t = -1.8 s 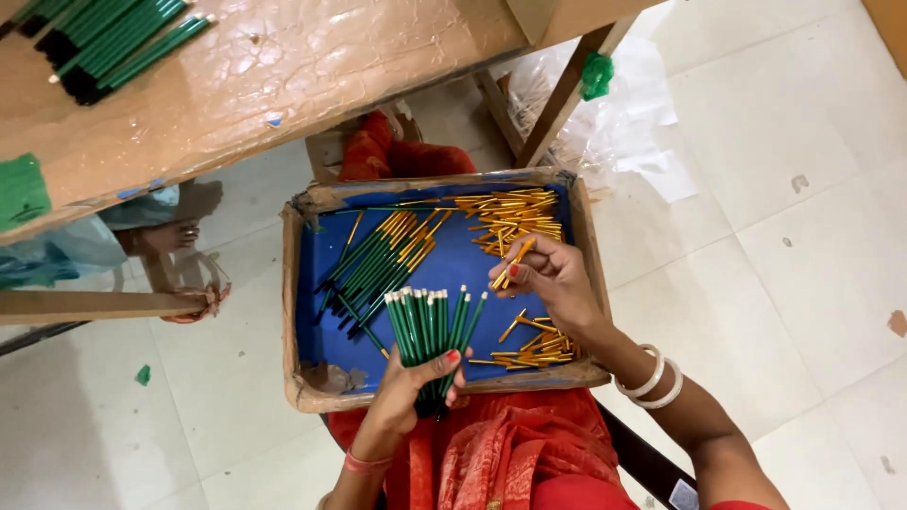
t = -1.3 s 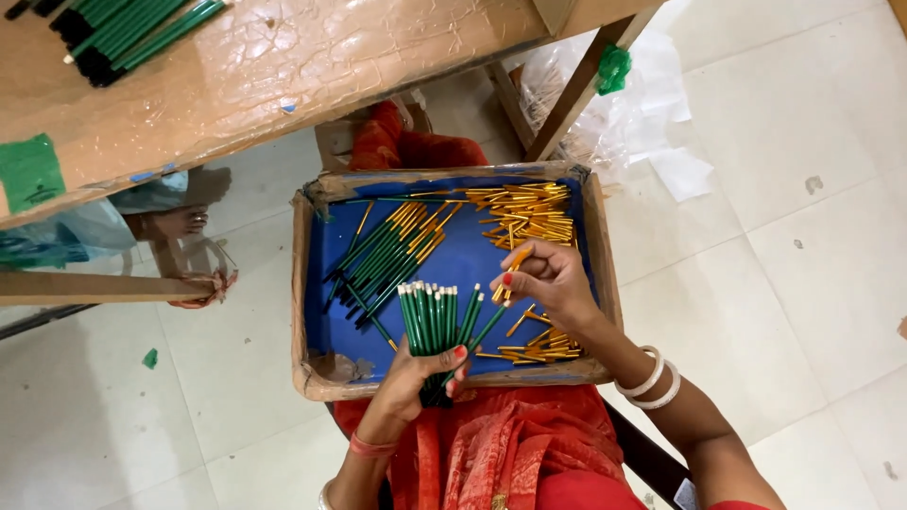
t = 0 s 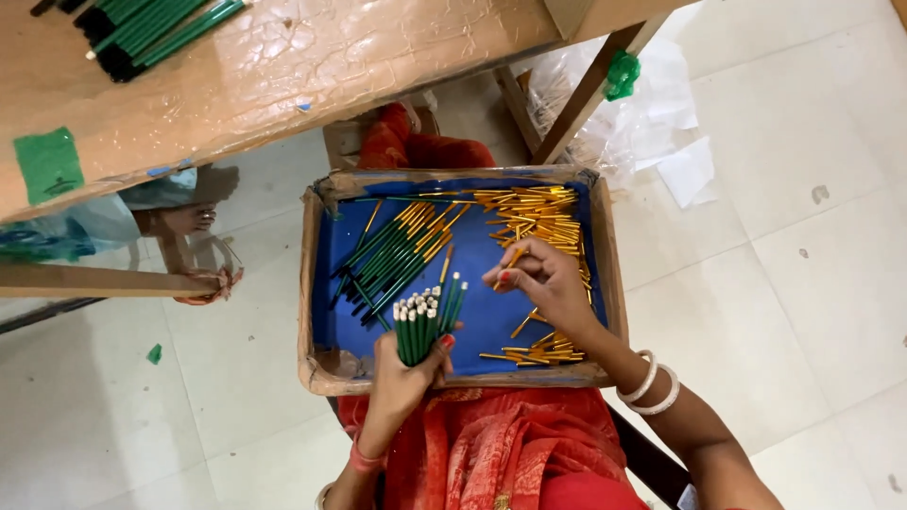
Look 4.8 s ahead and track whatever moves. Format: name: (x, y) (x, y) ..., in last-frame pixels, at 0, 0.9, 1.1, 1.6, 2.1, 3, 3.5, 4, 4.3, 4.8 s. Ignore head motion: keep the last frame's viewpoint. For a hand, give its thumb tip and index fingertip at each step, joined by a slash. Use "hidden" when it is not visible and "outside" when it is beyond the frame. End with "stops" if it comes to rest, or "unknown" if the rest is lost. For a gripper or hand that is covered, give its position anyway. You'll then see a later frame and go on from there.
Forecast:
bundle of green brush handles: (419, 327) (450, 343) (392, 331) (439, 314) (446, 325) (437, 332) (389, 306) (400, 324) (412, 323) (386, 313)
few gold brush ferrules: (509, 268) (490, 276) hidden hidden hidden hidden hidden hidden hidden hidden
gold brush ferrule: hidden hidden hidden hidden (528, 255) (497, 266) hidden hidden hidden hidden
gold brush ferrule: hidden hidden hidden hidden hidden hidden hidden (489, 258) (484, 281) (451, 269)
left hand: (445, 338)/(455, 320) (443, 353)/(444, 315) (411, 325)/(403, 304) (465, 335)/(471, 314) (477, 346)/(479, 334) (440, 344)/(444, 321) (387, 326)/(382, 299) (432, 333)/(431, 329) (439, 351)/(437, 343) (383, 337)/(372, 296)
right hand: (503, 269)/(504, 259) (489, 283)/(485, 270) (533, 247)/(529, 214) (566, 245)/(563, 242) (531, 251)/(522, 250) (497, 267)/(496, 259) (453, 275)/(466, 269) (486, 264)/(481, 260) (480, 289)/(475, 283) (545, 245)/(543, 237)

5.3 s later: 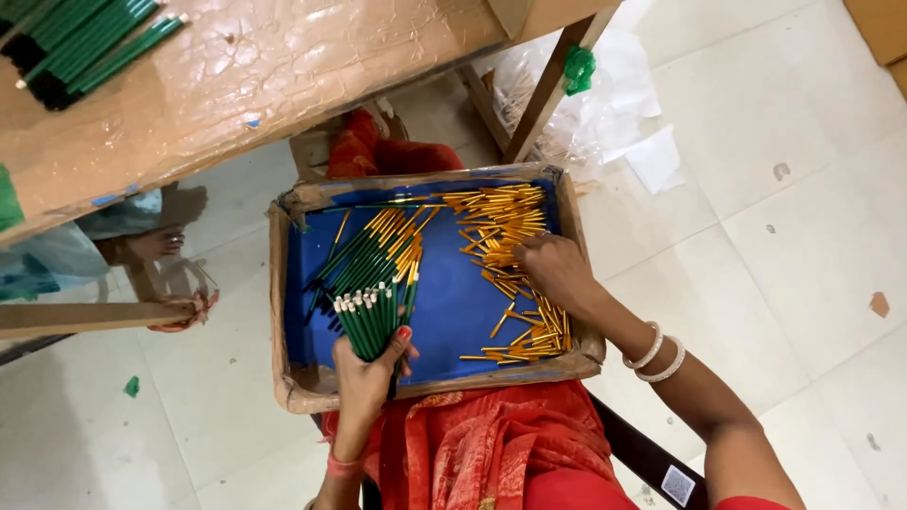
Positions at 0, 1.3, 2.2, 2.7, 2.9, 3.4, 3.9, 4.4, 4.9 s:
bundle of green brush handles: (370, 323) (406, 339) (395, 344) (421, 351) (405, 336) (361, 333) (406, 325) (396, 332) (400, 336)
few gold brush ferrules: hidden (488, 278) (469, 271) (458, 293) hidden hidden hidden hidden hidden
few gold brush ferrules: hidden hidden hidden hidden hidden hidden hidden (502, 242) (485, 272)
left hand: (406, 326)/(408, 310) (437, 350)/(449, 339) (432, 353)/(444, 340) (440, 359)/(445, 341) (403, 354)/(396, 309) (365, 336)/(366, 306) (435, 343)/(437, 326) (432, 346)/(439, 335) (431, 354)/(447, 348)
right hand: (527, 266)/(519, 252) (481, 286)/(484, 277) (470, 266)/(467, 260) (453, 289)/(458, 287) (454, 281)/(448, 245) (537, 247)/(526, 237) (531, 243)/(522, 237) (500, 254)/(494, 247) (488, 284)/(479, 276)

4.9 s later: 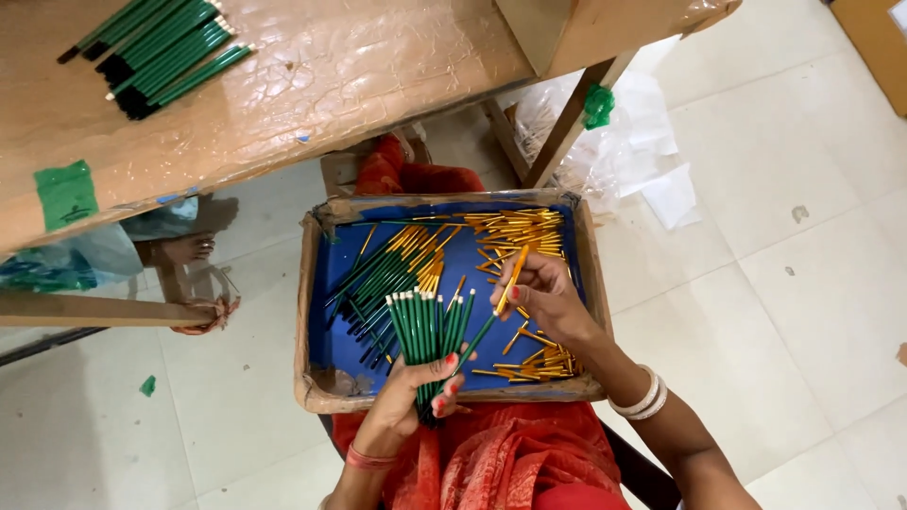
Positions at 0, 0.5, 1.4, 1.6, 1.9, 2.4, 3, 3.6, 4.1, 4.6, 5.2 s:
bundle of green brush handles: (425, 336) (430, 343) (416, 342) (439, 339) (357, 315) (423, 331) (409, 317) (422, 333) (420, 334) stops
few gold brush ferrules: (512, 279) (492, 267) (490, 288) hidden hidden hidden hidden hidden hidden hidden hidden
few gold brush ferrules: hidden hidden hidden hidden hidden hidden hidden (519, 266) (511, 289) (495, 276) (493, 296)
left hand: (454, 355)/(469, 352) (421, 355)/(418, 318) (448, 357)/(452, 341) (426, 355)/(431, 318) (398, 318)/(402, 309) (447, 344)/(453, 328) (436, 328)/(441, 330) (452, 349)/(454, 338) (454, 349)/(454, 342) (416, 354)/(423, 325) (455, 355)/(465, 355)
right hand: (514, 290)/(505, 284) (489, 277)/(482, 274) (486, 291)/(477, 299) (495, 281)/(485, 261) (557, 245)/(551, 233) (555, 267)/(549, 259) (553, 269)/(553, 259) (521, 268)/(518, 256) (509, 290)/(510, 281) (492, 279)/(485, 257) (491, 293)/(492, 289)

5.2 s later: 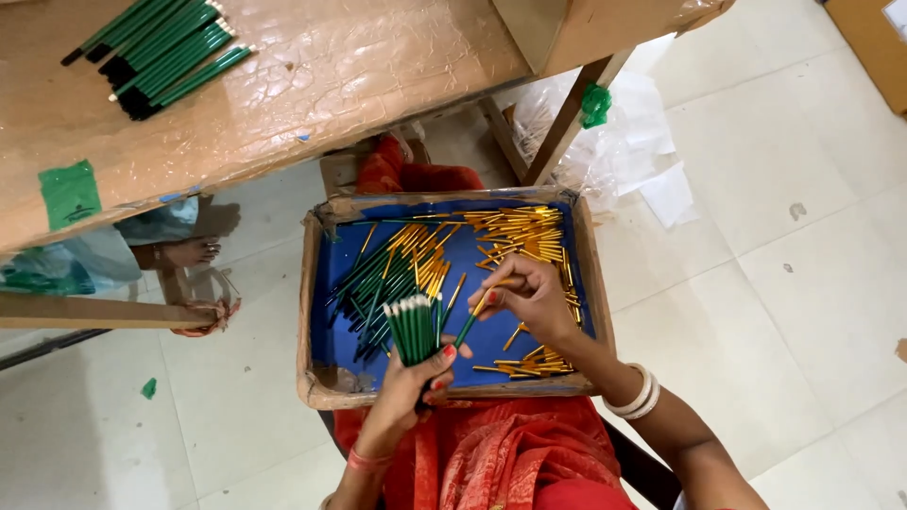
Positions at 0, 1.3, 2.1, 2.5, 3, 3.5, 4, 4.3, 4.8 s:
bundle of green brush handles: (415, 334) (419, 326) (420, 334) (420, 334) (404, 337) (417, 339) (397, 325) (398, 324) (418, 332)
few gold brush ferrules: hidden hidden (506, 261) (496, 277) (495, 268) (491, 287) hidden hidden hidden
left hand: (455, 352)/(464, 352) (442, 331)/(452, 328) (451, 344)/(464, 353) (456, 348)/(462, 352) (425, 349)/(430, 329) (451, 347)/(468, 352) (408, 340)/(412, 318) (419, 323)/(429, 316) (443, 346)/(448, 334)
right hand: (490, 289)/(491, 285) (554, 258)/(548, 243) (506, 267)/(503, 257) (495, 280)/(492, 272) (495, 269)/(487, 263) (489, 287)/(483, 288) (549, 244)/(545, 223) (539, 290)/(538, 287) (529, 290)/(525, 286)

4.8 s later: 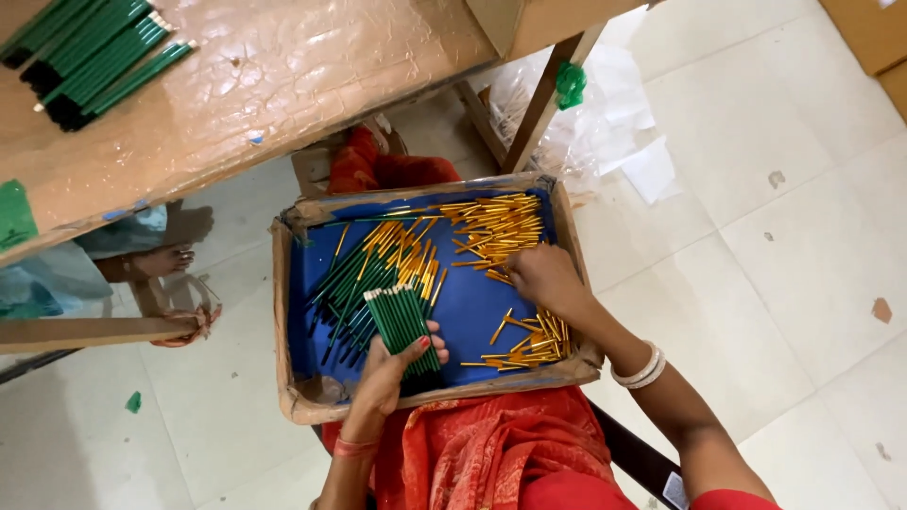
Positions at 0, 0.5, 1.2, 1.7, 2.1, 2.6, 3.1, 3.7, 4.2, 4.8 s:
bundle of green brush handles: (401, 324) (431, 329) (433, 329) (389, 311) (435, 328) (432, 327) (374, 315) (415, 319) (415, 327) (434, 336)
gold brush ferrule: hidden (495, 256) (476, 284) hidden hidden hidden hidden hidden hidden hidden
gold brush ferrule: hidden hidden hidden hidden (486, 263) (474, 284) hidden hidden hidden hidden
few gold brush ferrules: hidden hidden hidden hidden hidden hidden hidden hidden (520, 230) (483, 268)
left hand: (427, 337)/(432, 324) (447, 347)/(457, 349) (424, 353)/(435, 328) (368, 344)/(367, 322) (443, 345)/(457, 355) (433, 352)/(450, 351) (382, 338)/(382, 313) (436, 332)/(445, 323) (434, 341)/(446, 336) (453, 353)/(465, 359)
right hand: (513, 275)/(509, 271) (496, 258)/(490, 252) (476, 285)/(468, 280) (512, 276)/(512, 271) (487, 263)/(478, 267) (471, 290)/(471, 283) (532, 226)/(518, 210) (516, 255)/(508, 240) (520, 238)/(514, 235) (486, 272)/(479, 266)

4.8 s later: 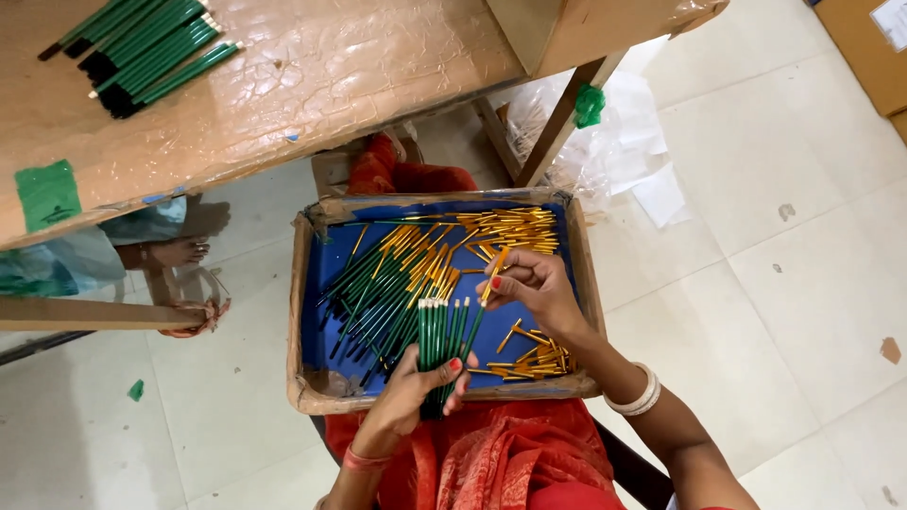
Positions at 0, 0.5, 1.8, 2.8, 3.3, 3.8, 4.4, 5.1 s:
bundle of green brush handles: (442, 340) (439, 332) (430, 337) (356, 311) (436, 325) (439, 327) (409, 309) (435, 339)
left hand: (461, 358)/(472, 364) (431, 352)/(439, 323) (452, 346)/(466, 355) (379, 325)/(384, 314) (450, 336)/(459, 325) (455, 339)/(467, 343) (393, 339)/(388, 307) (455, 345)/(468, 356)
right hand: (497, 279)/(490, 273) (488, 280)/(478, 271) (494, 274)/(484, 275) (531, 285)/(535, 281) (515, 273)/(513, 265) (504, 268)/(495, 267) (484, 277)/(481, 271) (504, 270)/(497, 268)

